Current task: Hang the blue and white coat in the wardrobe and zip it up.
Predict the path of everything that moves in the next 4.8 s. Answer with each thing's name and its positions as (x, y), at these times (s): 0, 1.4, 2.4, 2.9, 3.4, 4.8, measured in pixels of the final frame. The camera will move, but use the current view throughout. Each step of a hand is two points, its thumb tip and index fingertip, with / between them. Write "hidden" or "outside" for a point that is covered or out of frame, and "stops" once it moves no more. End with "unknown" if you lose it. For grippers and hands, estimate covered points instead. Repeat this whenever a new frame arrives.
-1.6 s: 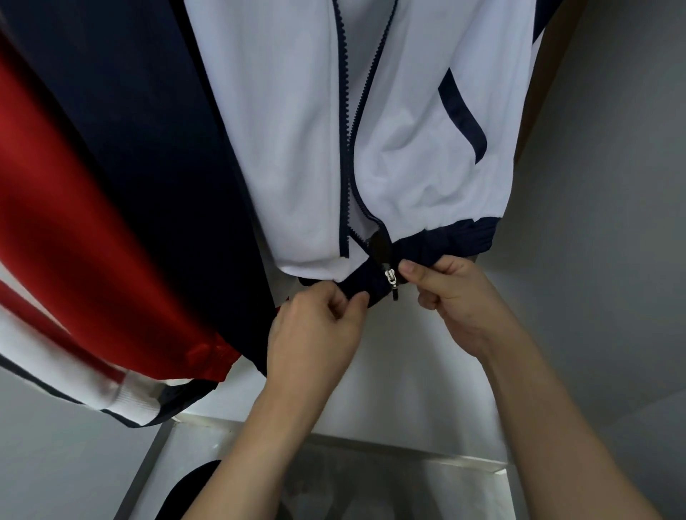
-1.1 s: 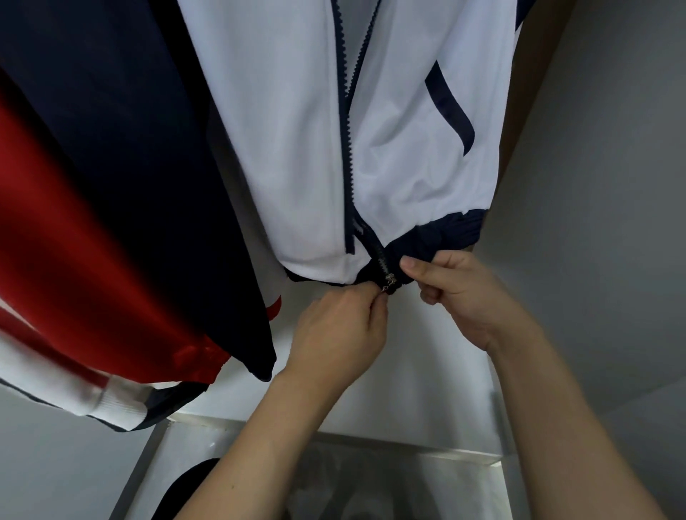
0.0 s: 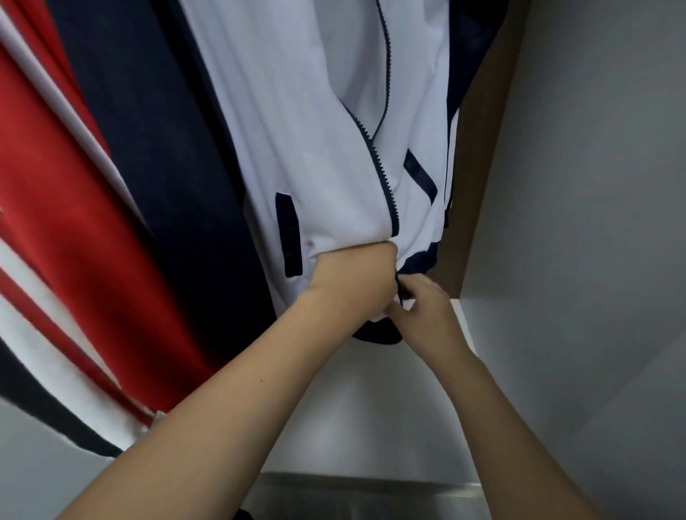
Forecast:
blue and white zip-up coat: (338, 118) (335, 94) (335, 65) (338, 33) (341, 29) (341, 29)
left hand: (372, 256)/(378, 263) outside outside outside unknown
right hand: (381, 295)/(387, 293) (372, 43)/(391, 46) outside outside unknown

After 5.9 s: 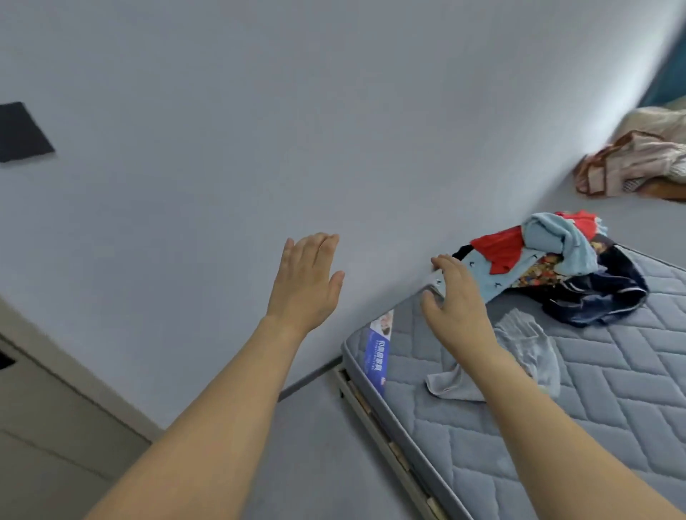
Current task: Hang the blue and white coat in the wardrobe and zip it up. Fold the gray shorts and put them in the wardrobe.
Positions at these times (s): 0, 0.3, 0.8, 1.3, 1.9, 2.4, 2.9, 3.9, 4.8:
gray shorts: (514, 362) (514, 362) (514, 362) (505, 374) (502, 379) (496, 374) (538, 360) (572, 470) (568, 460)
left hand: (337, 272)/(331, 238) (439, 253)/(441, 227) (486, 289)/(489, 281) (509, 335)/(535, 325) (496, 344)/(531, 340) (492, 338)/(495, 338) (504, 317)/(510, 309) (525, 395)/(504, 383) (570, 373)/(566, 372)
right hand: (430, 293)/(434, 260) (511, 284)/(520, 263) (541, 322)/(555, 317) (512, 356)/(539, 349) (513, 359)/(538, 358) (530, 370)/(533, 366) (611, 363)/(599, 355) (579, 468)/(611, 481) (623, 417)/(635, 418)

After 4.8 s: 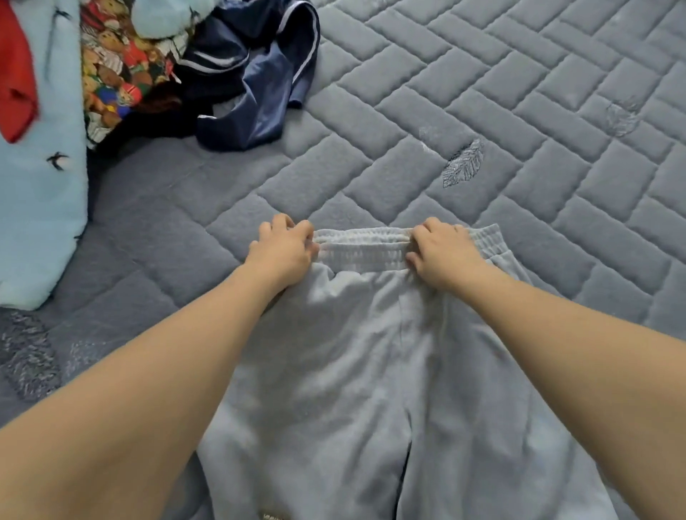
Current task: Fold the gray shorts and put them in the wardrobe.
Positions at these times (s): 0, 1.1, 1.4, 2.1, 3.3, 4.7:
gray shorts: (397, 381) (395, 345) (391, 361) (363, 386) outside outside
left hand: (313, 242)/(307, 244) (291, 204)/(279, 214) (282, 222)/(259, 238) (194, 448)/(208, 436) (657, 412)/(603, 393) outside
right hand: (407, 250)/(416, 236) (409, 229)/(414, 229) (403, 230)/(405, 221) (300, 235)/(315, 214) outside outside

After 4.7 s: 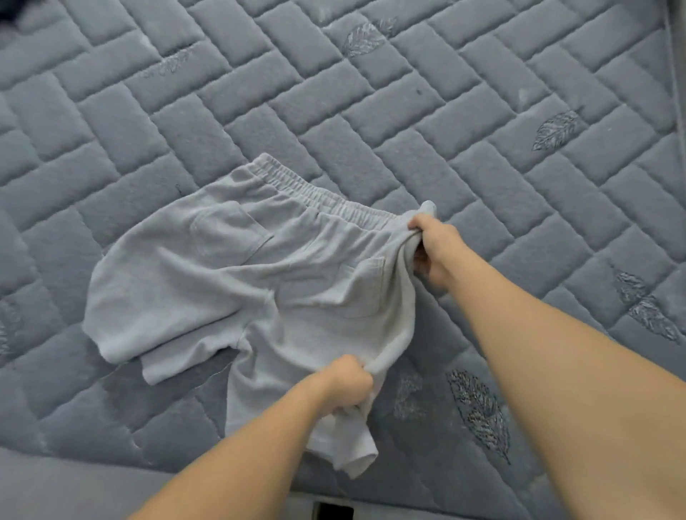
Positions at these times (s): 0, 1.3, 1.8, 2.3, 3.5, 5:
gray shorts: (281, 300) (203, 270) (205, 255) (191, 249) (205, 255) (207, 256)
left hand: (356, 387)/(363, 392) (110, 239)/(107, 263) (109, 212)/(107, 225) (79, 265)/(73, 269) (77, 253)/(71, 259) (77, 293)/(83, 269)
right hand: (409, 227)/(407, 232) (236, 153)/(266, 159) (244, 126)/(274, 118) (194, 241)/(215, 207) (196, 338)/(211, 344) (177, 322)/(199, 331)

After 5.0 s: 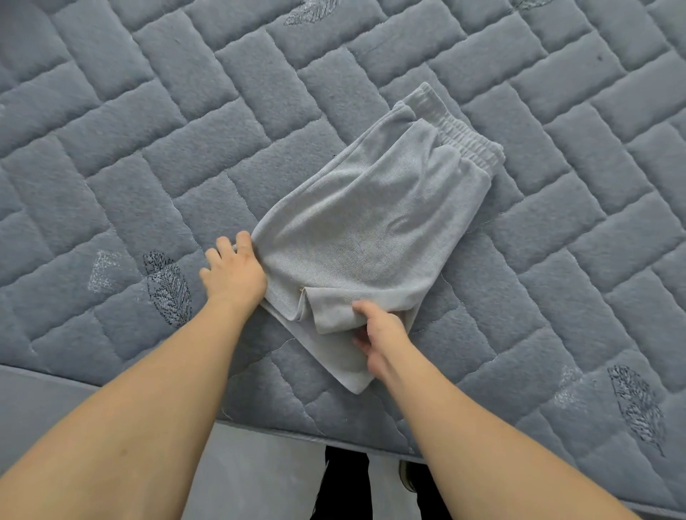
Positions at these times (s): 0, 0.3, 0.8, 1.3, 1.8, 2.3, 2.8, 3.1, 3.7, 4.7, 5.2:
gray shorts: (370, 236) (373, 239) (371, 238) (372, 235) (375, 239) (374, 238) (367, 239) (390, 209) (425, 184) outside hidden
left hand: (241, 267)/(240, 242) (247, 264)/(241, 240) (254, 266)/(242, 242) (252, 262)/(244, 242) (248, 257)/(241, 238) (255, 264)/(245, 234) (250, 252)/(237, 251) (275, 201)/(274, 187) (399, 76)/(392, 89) outside unknown
right hand: (349, 304)/(357, 312) (372, 357)/(381, 368) (399, 325)/(395, 323) (410, 315)/(420, 311) (447, 345)/(452, 340) (344, 373)/(337, 385) (349, 333)/(348, 338) (430, 304)/(439, 311) (498, 174)/(519, 201) unknown

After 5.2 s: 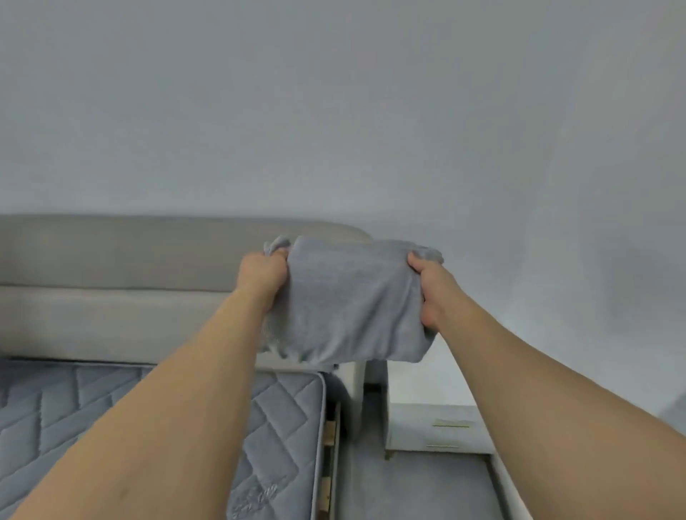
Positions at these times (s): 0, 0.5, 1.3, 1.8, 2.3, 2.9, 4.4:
gray shorts: (348, 300) outside hidden hidden hidden outside outside
left hand: (282, 251)/(274, 260) (641, 135)/(629, 168) outside outside unknown
right hand: (400, 253)/(400, 267) outside unknown

